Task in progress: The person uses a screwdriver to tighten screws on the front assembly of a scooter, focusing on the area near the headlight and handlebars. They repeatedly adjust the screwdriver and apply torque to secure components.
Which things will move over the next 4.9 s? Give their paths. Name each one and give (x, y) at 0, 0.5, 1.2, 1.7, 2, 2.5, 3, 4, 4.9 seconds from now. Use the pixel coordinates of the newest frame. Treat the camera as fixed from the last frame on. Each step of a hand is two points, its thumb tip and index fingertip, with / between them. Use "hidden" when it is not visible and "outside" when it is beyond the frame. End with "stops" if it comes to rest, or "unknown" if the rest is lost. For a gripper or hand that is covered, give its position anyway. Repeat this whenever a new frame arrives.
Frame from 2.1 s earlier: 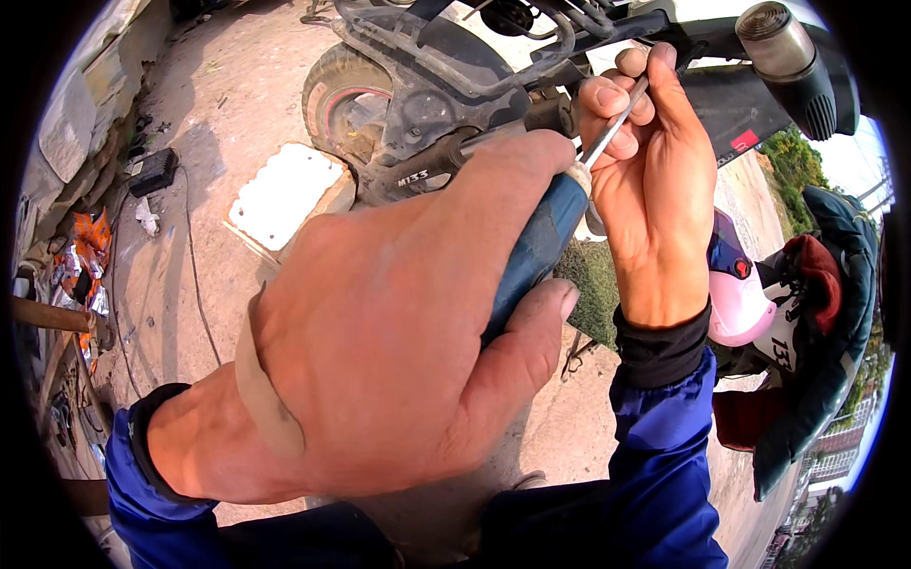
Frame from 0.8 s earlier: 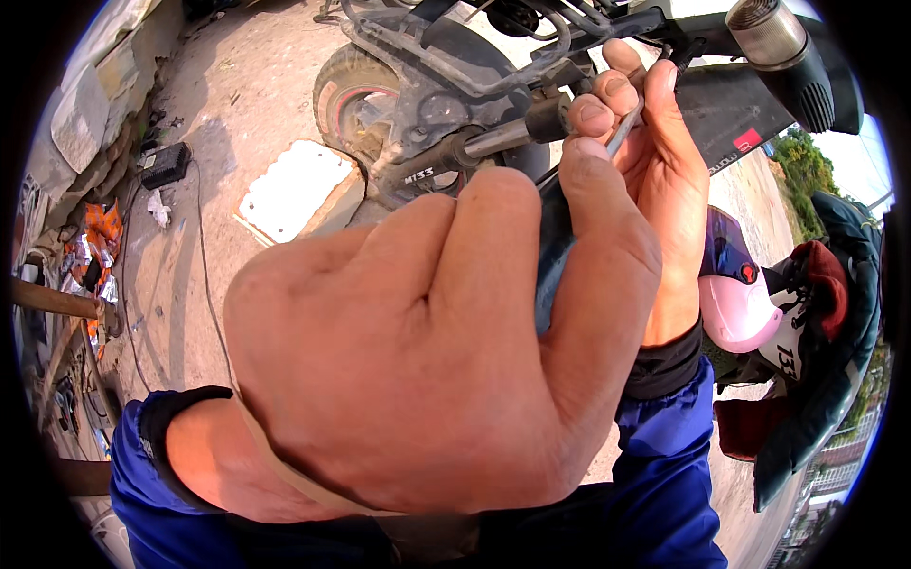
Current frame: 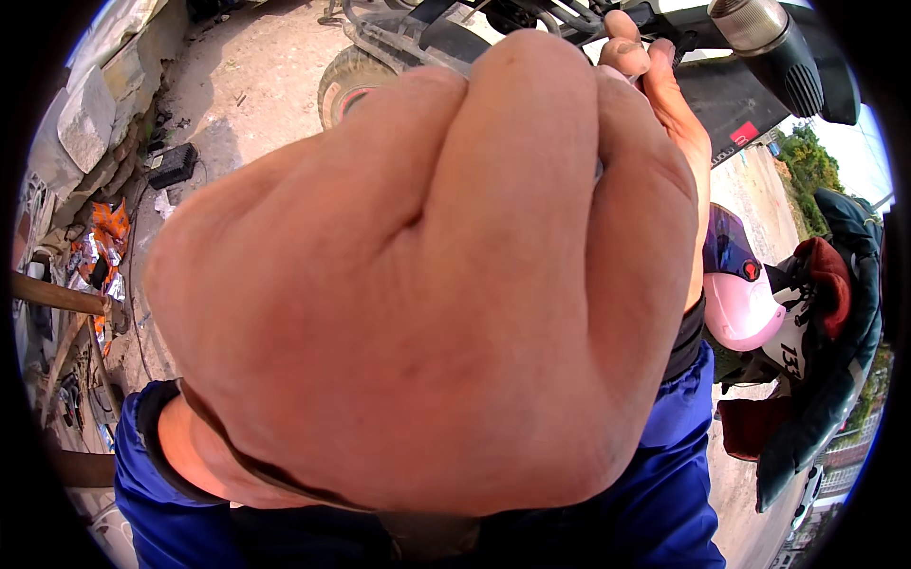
blue-handled screwdriver: (598, 171) (583, 159) (558, 141) (543, 146) (538, 144) (553, 148) (511, 153) (545, 187) (782, 187)
left hand: (547, 257)/(647, 158) (540, 169)/(714, 98) (610, 173)/(536, 162) (554, 195)/(489, 199) (560, 233)/(471, 170) (459, 147)/(528, 301) (470, 198)/(433, 247) (494, 228)/(505, 347) (599, 102)/(583, 29)
right hand: (663, 58)/(613, 32) (632, 10)/outside (636, 44)/(585, 35) (622, 40)/(581, 45) (614, 44)/(572, 41) (621, 43)/(592, 41) (614, 44)/(564, 35) (609, 55)/(578, 59) (828, 206)/(790, 181)

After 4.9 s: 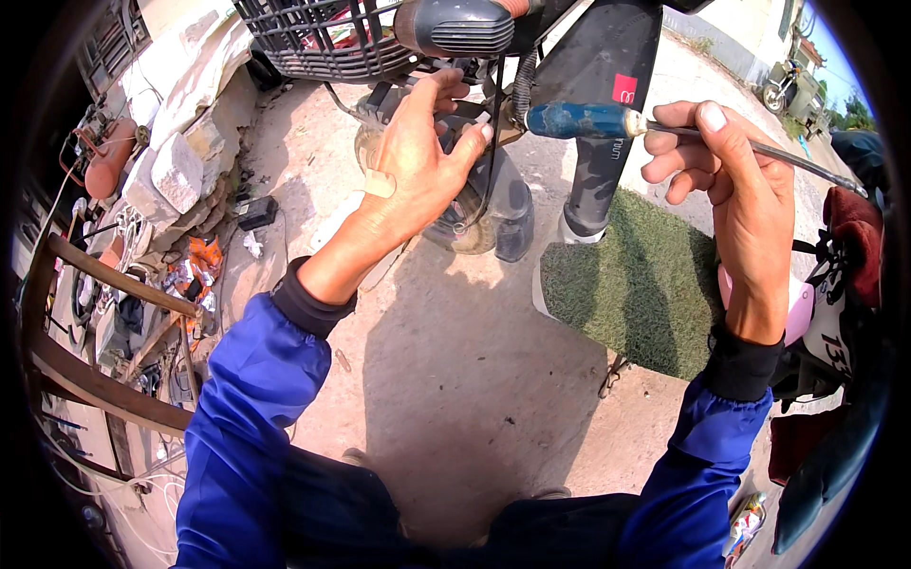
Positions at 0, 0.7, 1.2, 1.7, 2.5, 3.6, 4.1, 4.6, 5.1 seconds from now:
blue-handled screwdriver: (641, 124) (583, 127) (584, 127) (718, 92) (667, 59) (558, 243) (515, 183) stops
left hand: (484, 130)/(461, 82) (495, 88)/(500, 70) (482, 72)/(493, 68) (473, 63)/(493, 67) (474, 74)/(497, 67) (473, 98)/(457, 45) (494, 60)/(495, 20) (507, 66)/(491, 12) (506, 79)/(483, 51)
right hand: (714, 111)/(664, 113) (577, 167)/(574, 142) (581, 152)/(575, 136) (755, 99)/(718, 86) (691, 40)/(655, 36) (574, 180)/(551, 213) (531, 112)/(496, 127) (524, 108)/(493, 128) (531, 109)/(494, 122)

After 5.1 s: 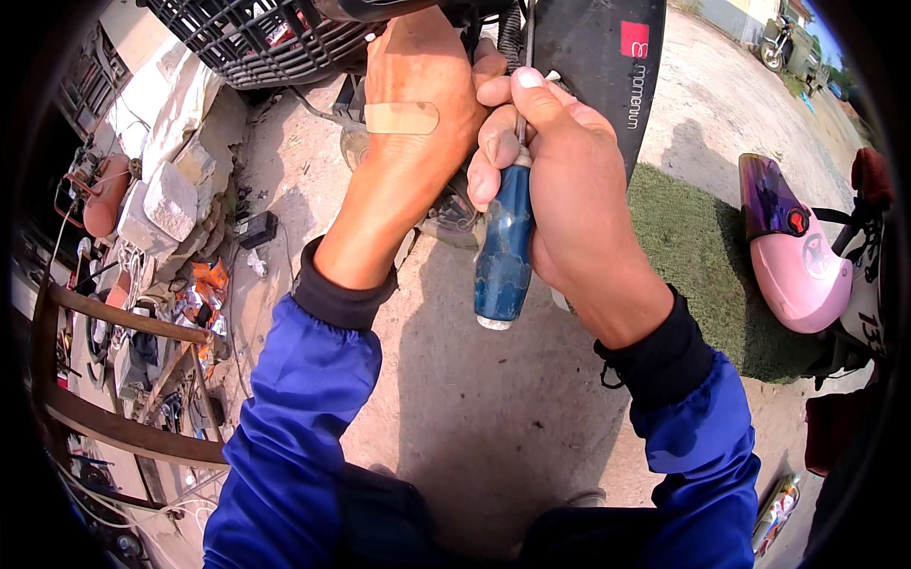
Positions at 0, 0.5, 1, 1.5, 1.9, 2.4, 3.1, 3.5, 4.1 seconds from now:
blue-handled screwdriver: (517, 174) (494, 251) (508, 261) (503, 269) (462, 275) (433, 248) (422, 197) (432, 192) (406, 163)
left hand: (494, 45)/(460, 15) (472, 70)/outside (494, 68)/(474, 43) (524, 69)/(509, 52) (522, 70)/(510, 50) (488, 94)/(483, 69) (426, 107)/(427, 77) (305, 159)/(338, 124) (387, 347)/(328, 221)
right hand: (530, 76)/(486, 98) (504, 152)/(467, 183) (535, 177)/(501, 199) (535, 188)/(502, 214) (491, 202)/(467, 227) (459, 133)/(427, 158) (432, 88)/(392, 111) (441, 82)/(394, 97) (474, 91)/(438, 98)

